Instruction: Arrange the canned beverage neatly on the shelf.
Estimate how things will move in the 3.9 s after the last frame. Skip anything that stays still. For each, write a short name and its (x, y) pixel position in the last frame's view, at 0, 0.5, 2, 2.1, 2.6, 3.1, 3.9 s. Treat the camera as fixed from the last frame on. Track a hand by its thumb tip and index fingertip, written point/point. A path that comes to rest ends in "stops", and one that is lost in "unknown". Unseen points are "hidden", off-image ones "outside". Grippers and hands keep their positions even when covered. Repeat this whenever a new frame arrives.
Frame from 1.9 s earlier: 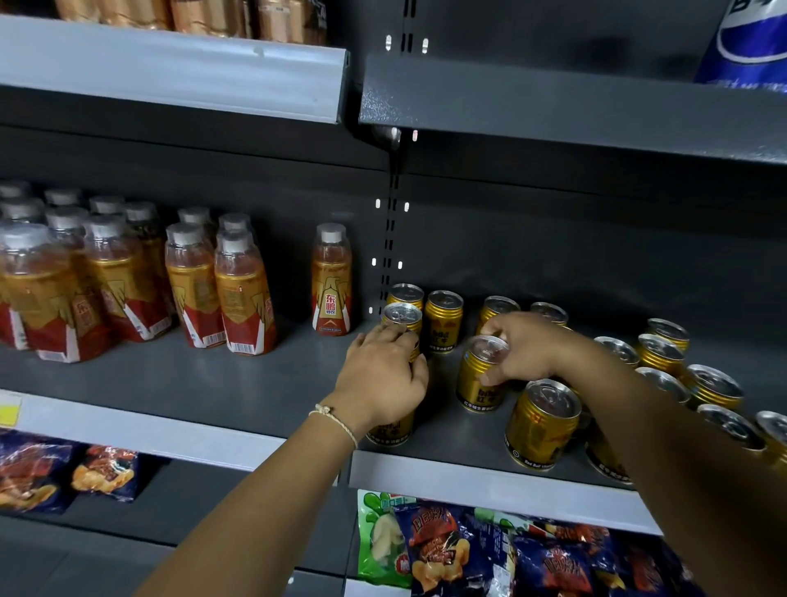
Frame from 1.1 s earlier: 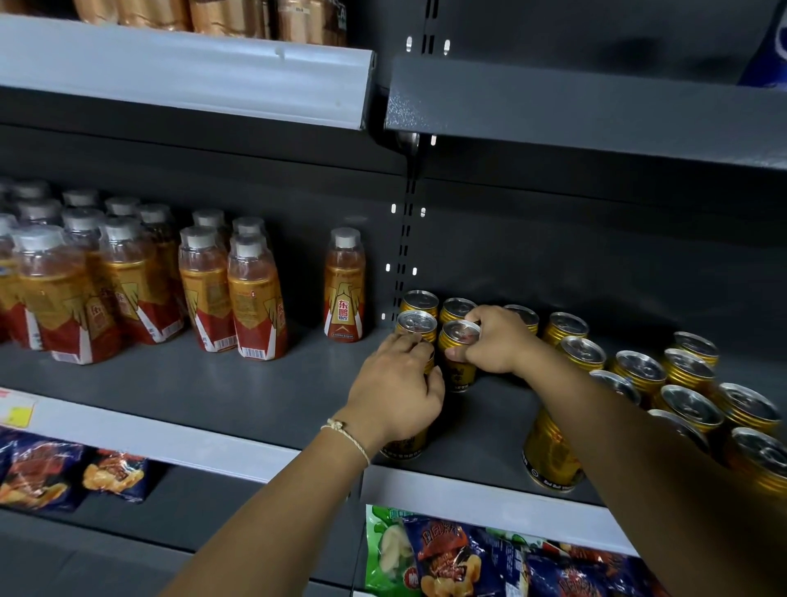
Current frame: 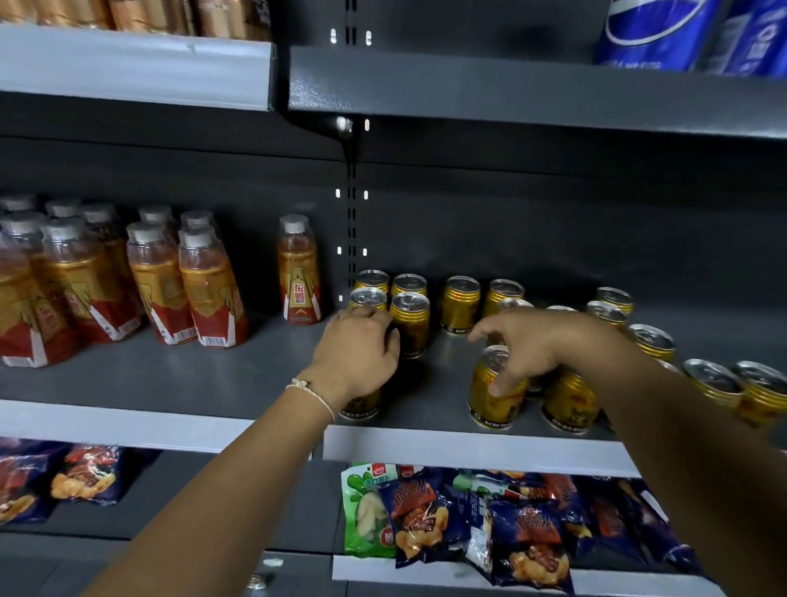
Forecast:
gold drink can: (496, 389) (448, 372) (408, 349) (409, 349) (409, 344) stops
gold drink can: (571, 400) (571, 400) (571, 400) (571, 400) (571, 400) (590, 392) (442, 384)
left hand: (394, 331)/(387, 324) (386, 334)/(387, 326) (364, 330)/(362, 301) (364, 330)/(363, 302) (434, 334)/(441, 318) (487, 364)/(508, 331) (390, 321)/(382, 298)
right hand: (488, 390)/(464, 335) (436, 370)/(434, 316) (395, 374)/(412, 340) (395, 373)/(412, 340) (489, 330)/(493, 312) (560, 375)/(586, 351) (421, 384)/(447, 334)

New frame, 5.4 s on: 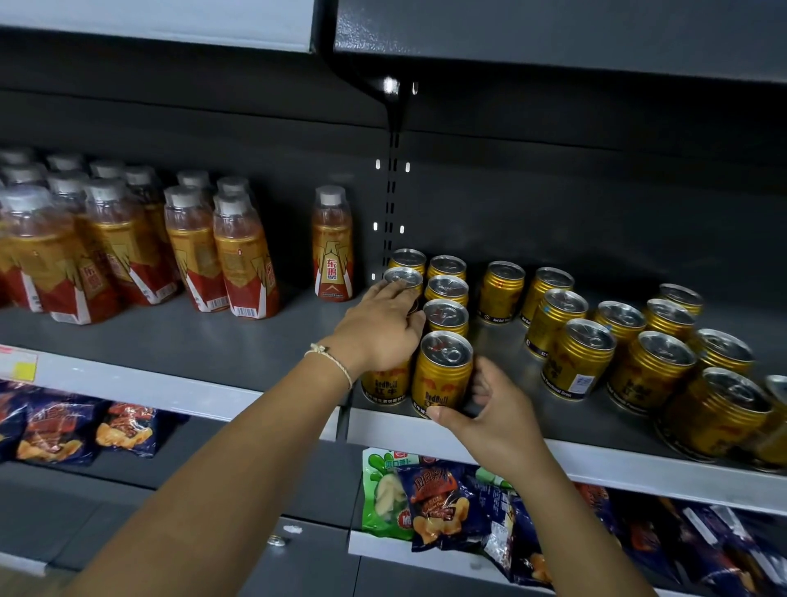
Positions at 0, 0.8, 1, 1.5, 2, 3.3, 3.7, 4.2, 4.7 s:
gold drink can: (500, 292) (500, 292) (500, 292) (500, 292) (502, 290) (493, 289) (492, 286) (495, 286) (495, 276)
left hand: (422, 309)/(415, 284) (425, 313)/(416, 295) (425, 313)/(415, 308) (468, 286)/(464, 273) (479, 288)/(464, 258) (466, 284)/(459, 259) (467, 284)/(458, 260) (467, 284)/(459, 260) (490, 297)/(476, 303)
right hand: (427, 408)/(454, 355) (427, 406)/(449, 356) (453, 400)/(453, 357) (517, 303)/(509, 281) (497, 288)/(499, 250) (483, 284)/(496, 280) (484, 282)/(494, 275) (482, 284)/(497, 268) (552, 289)/(552, 275)

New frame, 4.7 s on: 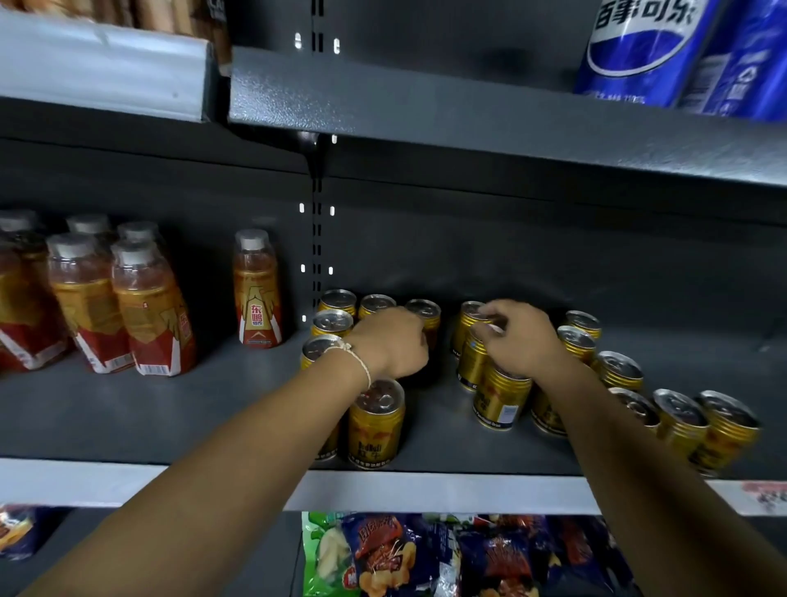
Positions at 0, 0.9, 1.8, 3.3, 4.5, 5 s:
gold drink can: (502, 393) (459, 388) (433, 354) (422, 352) (442, 342) (442, 342)
gold drink can: (476, 359) (476, 359) (476, 359) (476, 359) (477, 373) (460, 388)
left hand: (419, 337)/(407, 342) (416, 363)/(402, 358) (403, 361)/(392, 320) (401, 366)/(384, 323) (415, 352)/(395, 335) (393, 353)/(388, 344)
right hand: (476, 324)/(475, 310) (444, 384)/(455, 338) (418, 384)/(436, 350) (413, 381)/(434, 339) (454, 361)/(466, 327) (426, 383)/(448, 335)

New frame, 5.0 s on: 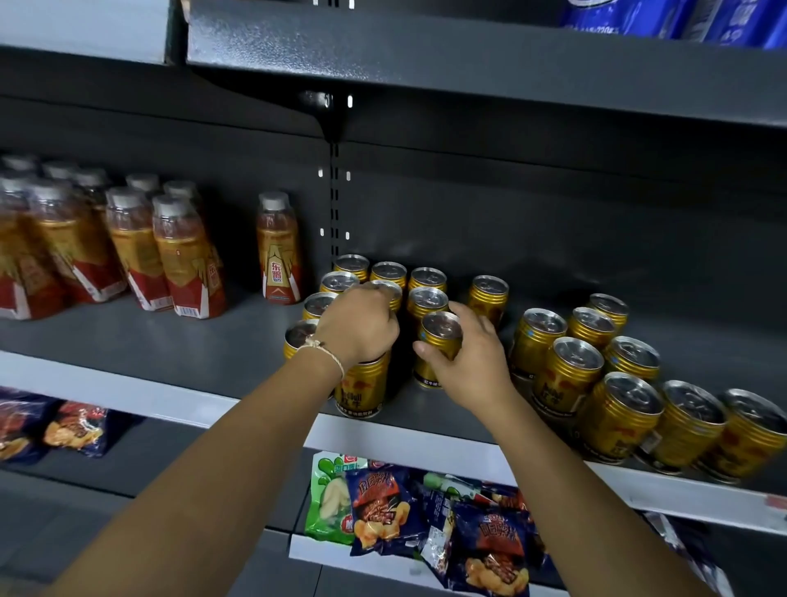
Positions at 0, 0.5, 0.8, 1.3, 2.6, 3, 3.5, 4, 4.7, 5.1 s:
gold drink can: (438, 348) (419, 346) (418, 345) (418, 345) (421, 339) stops
gold drink can: (487, 302) (487, 302) (487, 302) (487, 302) (481, 310) (474, 311) (465, 340) (463, 362) (447, 379) (423, 383)
left hand: (387, 314)/(387, 306) (385, 316)/(381, 316) (387, 315)/(382, 315) (387, 314)/(383, 313) (431, 318)/(440, 295) (421, 317)/(432, 294) (416, 319)/(426, 295) (414, 319)/(426, 297) (414, 318)/(408, 302) (414, 317)/(408, 301)
right hand: (416, 345)/(446, 303) (406, 377)/(424, 343) (407, 382)/(424, 335) (404, 375)/(428, 334) (465, 296)/(489, 274) (463, 302)/(483, 274) (453, 330)/(483, 288) (444, 355)/(481, 324) (432, 411)/(453, 368) (407, 416)/(431, 370)

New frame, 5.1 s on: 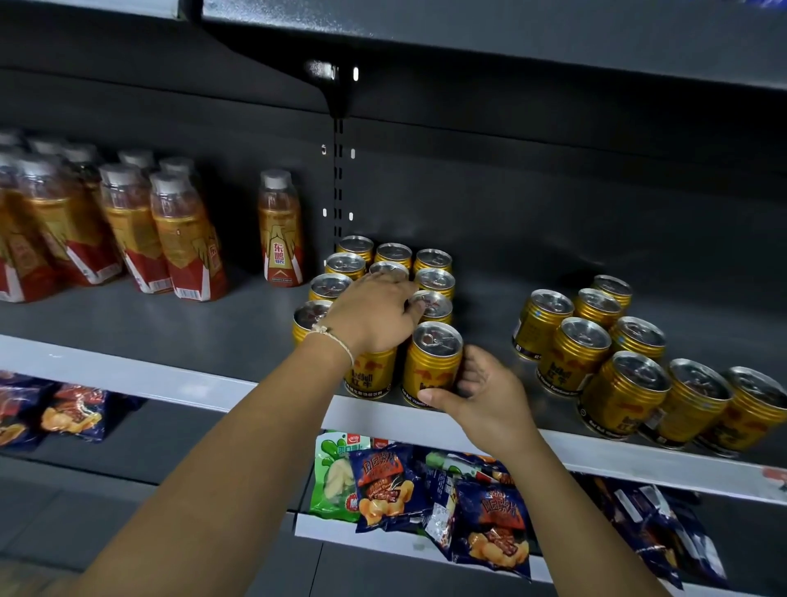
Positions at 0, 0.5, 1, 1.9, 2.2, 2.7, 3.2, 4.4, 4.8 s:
gold drink can: (542, 324) (542, 324) (542, 324) (542, 324) (538, 324) (505, 313) (487, 300) (471, 279) (471, 279)
left hand: (424, 298)/(416, 282) (418, 298)/(418, 281) (419, 301)/(420, 283) (475, 302)/(464, 296) (471, 297)/(461, 282) (458, 280)/(450, 256) (451, 275)/(446, 253) stops
right hand: (418, 396)/(441, 351) (413, 403)/(439, 353) (416, 398)/(438, 355) (536, 301)/(541, 283) (545, 316)/(544, 275) (493, 293)/(511, 290) (468, 294)/(502, 276) (457, 301)/(477, 289) (460, 304)/(478, 290)

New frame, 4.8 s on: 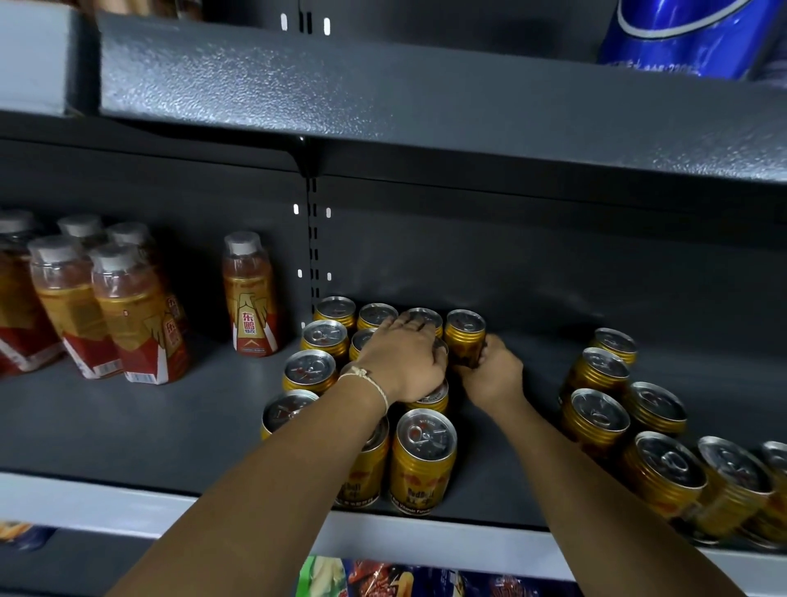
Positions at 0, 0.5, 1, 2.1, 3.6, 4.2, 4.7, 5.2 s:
gold drink can: (594, 423) (594, 423) (586, 441) (482, 382) (471, 371) (486, 383) stops
gold drink can: (660, 475) (660, 475) (660, 475) (660, 475) (660, 475) (660, 475) (676, 501) (609, 475)
left hand: (442, 345)/(430, 318) (443, 345)/(431, 324) (498, 380)/(496, 370) (441, 362)/(430, 334) (439, 359)/(429, 334) (492, 368)/(492, 361) (567, 435)/(565, 394) (475, 380)/(463, 358)
right hand: (453, 366)/(472, 349) (510, 360)/(510, 334) (566, 395)/(580, 391) (466, 379)/(482, 329) (453, 397)/(474, 357) (542, 378)/(536, 353) (644, 501)/(610, 420) (559, 463)/(561, 390)

